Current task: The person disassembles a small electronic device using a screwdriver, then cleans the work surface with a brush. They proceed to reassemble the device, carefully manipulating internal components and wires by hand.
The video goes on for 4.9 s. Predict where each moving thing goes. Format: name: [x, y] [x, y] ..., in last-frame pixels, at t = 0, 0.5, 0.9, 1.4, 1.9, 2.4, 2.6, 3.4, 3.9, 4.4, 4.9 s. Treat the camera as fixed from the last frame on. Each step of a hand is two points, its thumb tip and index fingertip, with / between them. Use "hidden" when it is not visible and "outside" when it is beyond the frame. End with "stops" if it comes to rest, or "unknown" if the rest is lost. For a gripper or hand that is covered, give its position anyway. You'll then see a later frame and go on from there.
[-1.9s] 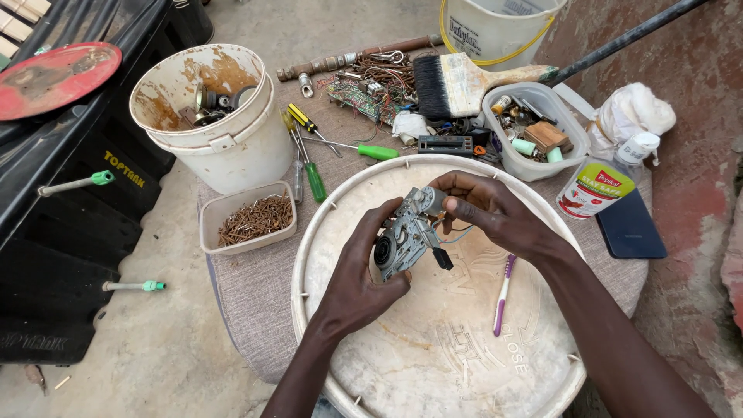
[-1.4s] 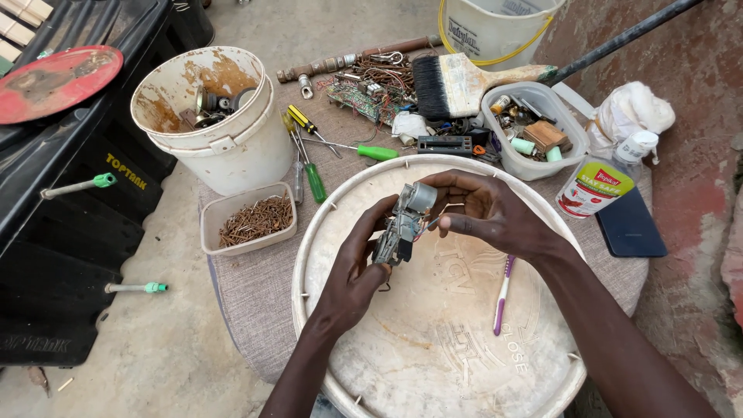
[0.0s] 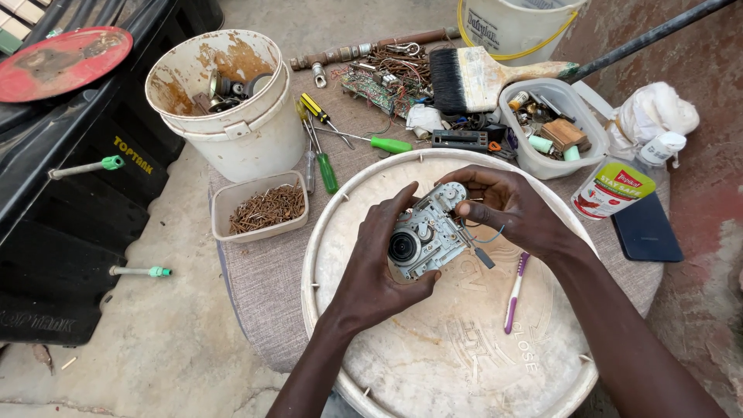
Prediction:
gray metal disc drive mechanism: [427, 232] [438, 235] [435, 233] [434, 231] [439, 225] [445, 219] [441, 215] [451, 143] [453, 143] [448, 131] [453, 138]
left hand: [438, 274]/[415, 182] [426, 238]/[410, 193] [406, 207]/[404, 207] [378, 197]/[376, 202] [406, 176]/[443, 197] [457, 171]/[473, 184] [453, 166]/[470, 179] [426, 100]/[459, 99] [427, 101]/[458, 101] [418, 93]/[448, 88] [424, 96]/[453, 93]
right hand: [454, 208]/[437, 182] [459, 199]/[442, 179] [458, 196]/[441, 176] [464, 193]/[445, 174] [468, 185]/[447, 164] [476, 177]/[456, 155] [476, 176]/[460, 151] [510, 145]/[519, 116] [492, 153]/[487, 154] [497, 147]/[481, 153] [499, 148]/[488, 153]

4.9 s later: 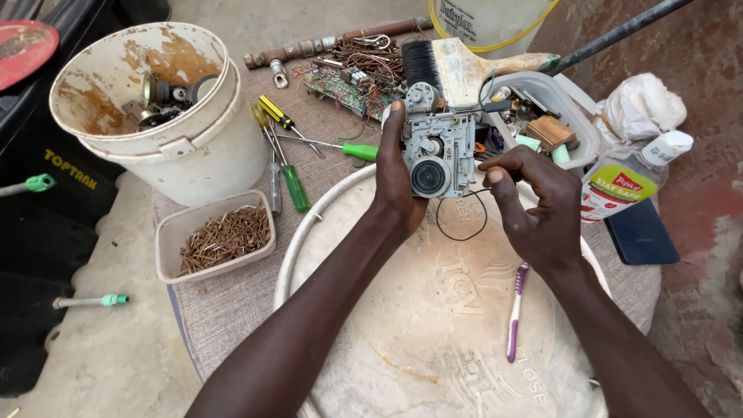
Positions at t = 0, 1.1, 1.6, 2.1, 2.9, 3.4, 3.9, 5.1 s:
gray metal disc drive mechanism: [438, 147] [448, 148] [465, 161] [441, 149] [454, 158] stops
left hand: [403, 102]/[434, 96] [421, 98]/[444, 109] [443, 123]/[449, 154] [420, 111]/[432, 137] [439, 122]/[447, 150] [435, 123]/[455, 137] [429, 121]/[444, 141] [435, 127]/[439, 149]
right hand: [495, 163]/[482, 167] [504, 159]/[503, 159] [499, 146]/[501, 144] [461, 125]/[459, 130] [471, 136]/[478, 144] [468, 139]/[474, 142] [456, 135]/[459, 132] [455, 139]/[457, 147]

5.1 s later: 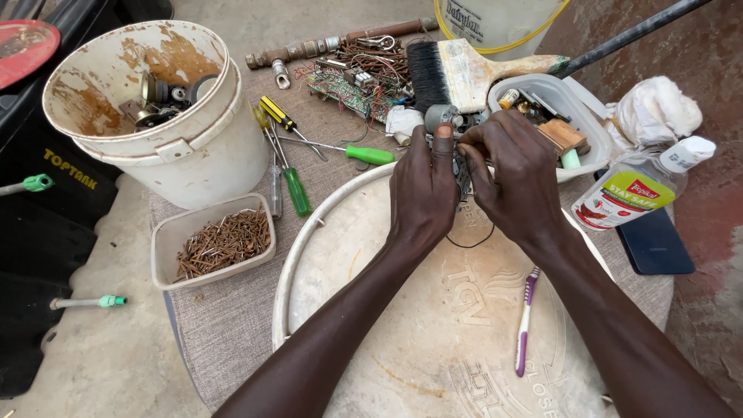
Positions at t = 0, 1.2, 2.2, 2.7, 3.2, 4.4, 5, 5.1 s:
gray metal disc drive mechanism: [459, 161] [460, 149] [468, 146] [467, 148] [466, 152] [456, 149] [450, 153] [448, 153]
left hand: [441, 125]/[445, 148] [433, 119]/[453, 140] [441, 124]/[470, 124] [453, 130]/[461, 131] [452, 133]/[455, 139] [418, 120]/[442, 101] [406, 116]/[439, 102] [403, 117]/[437, 103]
right hand: [462, 138]/[464, 147] [483, 128]/[483, 132] [492, 135]/[490, 140] [483, 131]/[484, 138] [475, 134]/[476, 139] [499, 117]/[499, 114] [488, 125]/[487, 95] [489, 126]/[490, 94]

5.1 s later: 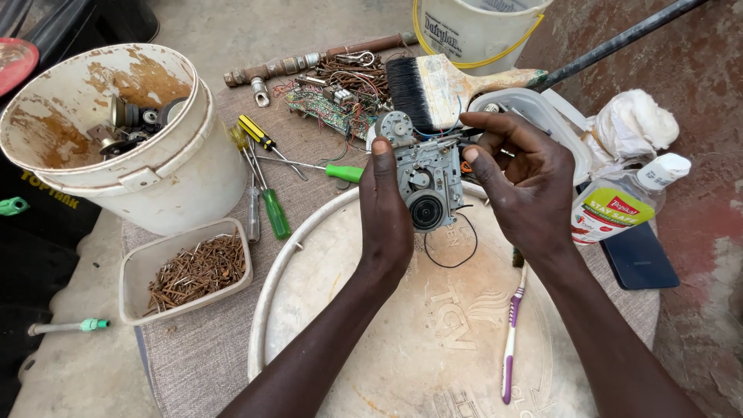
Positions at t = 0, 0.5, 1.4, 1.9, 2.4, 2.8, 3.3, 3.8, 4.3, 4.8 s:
gray metal disc drive mechanism: [426, 176] [433, 175] [417, 173] [420, 173] [412, 163] [354, 142] [359, 150] [363, 146] [388, 159] [388, 157]
left hand: [377, 142]/[414, 126] [407, 147]/[427, 143] [364, 134]/[406, 119] [367, 134]/[411, 122] [359, 128]/[402, 120] [304, 115]/[310, 93] [314, 121]/[339, 131] [308, 121]/[317, 114] [336, 129]/[341, 124] [335, 127]/[344, 117]
right hand: [466, 149]/[465, 117] [464, 148]/[459, 143] [489, 148]/[492, 146] [487, 151]/[490, 154] [484, 140]/[485, 125] [421, 221]/[413, 221] [413, 225]/[393, 225] [439, 194]/[434, 189] [430, 170]/[432, 172] [441, 159]/[439, 160]

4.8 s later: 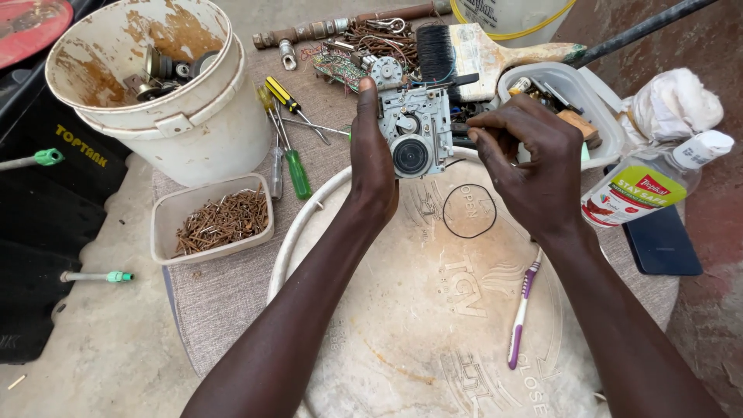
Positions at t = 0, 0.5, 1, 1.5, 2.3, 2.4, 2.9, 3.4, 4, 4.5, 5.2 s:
gray metal disc drive mechanism: [414, 124] [420, 127] [429, 131] [431, 139] [452, 134] [454, 134] [436, 138] [421, 110] [417, 108] [418, 90] [418, 96]
yellow and black screwdriver: [295, 108] [295, 108] [295, 108] [295, 108] [305, 95] [305, 80] outside [554, 234] [524, 219] [491, 145] [481, 152]
left hand: [365, 86]/[372, 82] [368, 80]/[413, 66] [378, 86]/[427, 79] [389, 97]/[425, 104] [366, 106]/[381, 129] [368, 109]/[383, 128] [407, 103]/[422, 111] [428, 121]/[409, 75] [444, 125]/[416, 71] [442, 102]/[411, 52] [442, 107]/[414, 56]
right hand: [471, 125]/[469, 126] [471, 126]/[480, 137] [472, 129]/[474, 117] [483, 105]/[476, 103] [304, 107]/[319, 98] [305, 92]/[316, 90] [352, 11]/outside [530, 270]/[543, 195] [510, 229]/[507, 198] [479, 134]/[467, 139] [475, 149]/[469, 152]

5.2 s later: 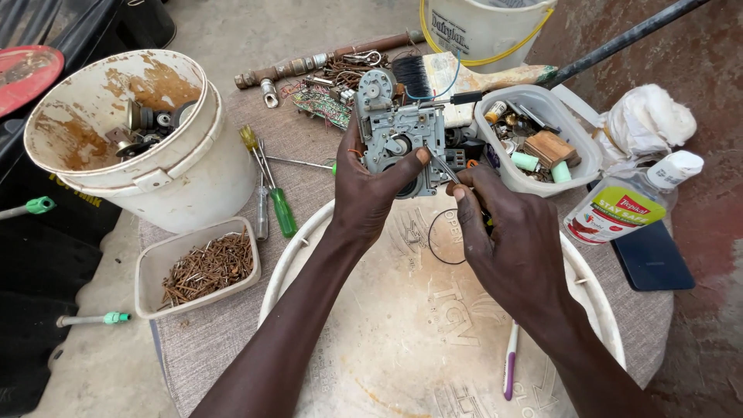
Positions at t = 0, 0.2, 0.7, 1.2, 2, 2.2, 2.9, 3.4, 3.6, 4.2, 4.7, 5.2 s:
gray metal disc drive mechanism: [402, 139] [403, 140] [404, 140] [404, 142] [413, 145] [412, 143] [410, 143] [397, 141] [398, 136] [417, 141] [422, 144] [416, 141]
yellow and black screwdriver: [468, 195] [469, 195] [467, 191] [466, 192] [475, 194] [477, 193] [486, 184] [481, 186] [484, 194] [483, 193] [489, 191] [489, 202]
left hand: [426, 150]/[395, 100] [427, 151]/[396, 100] [430, 153]/[398, 97] [430, 157]/[396, 96] [438, 162]/[402, 94] [436, 160]/[396, 91] [431, 161]/[381, 93] [414, 146]/[388, 101] [411, 145]/[372, 96] [428, 156]/[374, 99] [436, 161]/[381, 100] [421, 151]/[370, 101]
right hand: [462, 190]/[457, 192] [463, 191]/[459, 198] [462, 190]/[462, 199] [464, 190]/[461, 198] [471, 189]/[468, 194] [470, 189]/[465, 196] [482, 183]/[474, 191] [477, 184]/[466, 194] [467, 187]/[462, 191] [459, 182]/[451, 159] [460, 181]/[457, 174] [464, 172]/[463, 167]

